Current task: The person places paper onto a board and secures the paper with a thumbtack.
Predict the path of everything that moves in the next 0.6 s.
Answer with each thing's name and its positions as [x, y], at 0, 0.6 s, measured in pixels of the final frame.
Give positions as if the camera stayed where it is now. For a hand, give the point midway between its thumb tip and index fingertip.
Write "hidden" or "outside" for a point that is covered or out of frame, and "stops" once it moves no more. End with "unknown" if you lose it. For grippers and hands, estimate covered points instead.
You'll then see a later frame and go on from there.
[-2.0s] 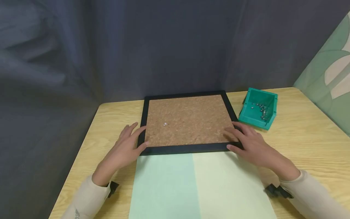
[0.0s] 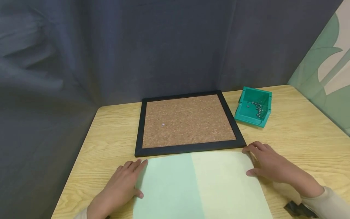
left hand: [150, 179] [154, 173]

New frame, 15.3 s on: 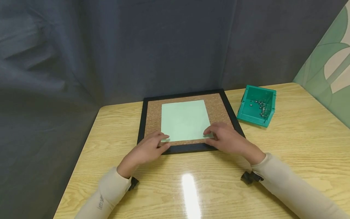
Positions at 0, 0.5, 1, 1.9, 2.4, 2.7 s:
left hand: [173, 141] [175, 151] [173, 151] stops
right hand: [209, 138] [208, 147] [210, 148] stops

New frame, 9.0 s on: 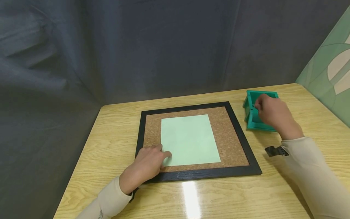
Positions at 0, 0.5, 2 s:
right hand: [261, 106] [245, 114] [228, 140]

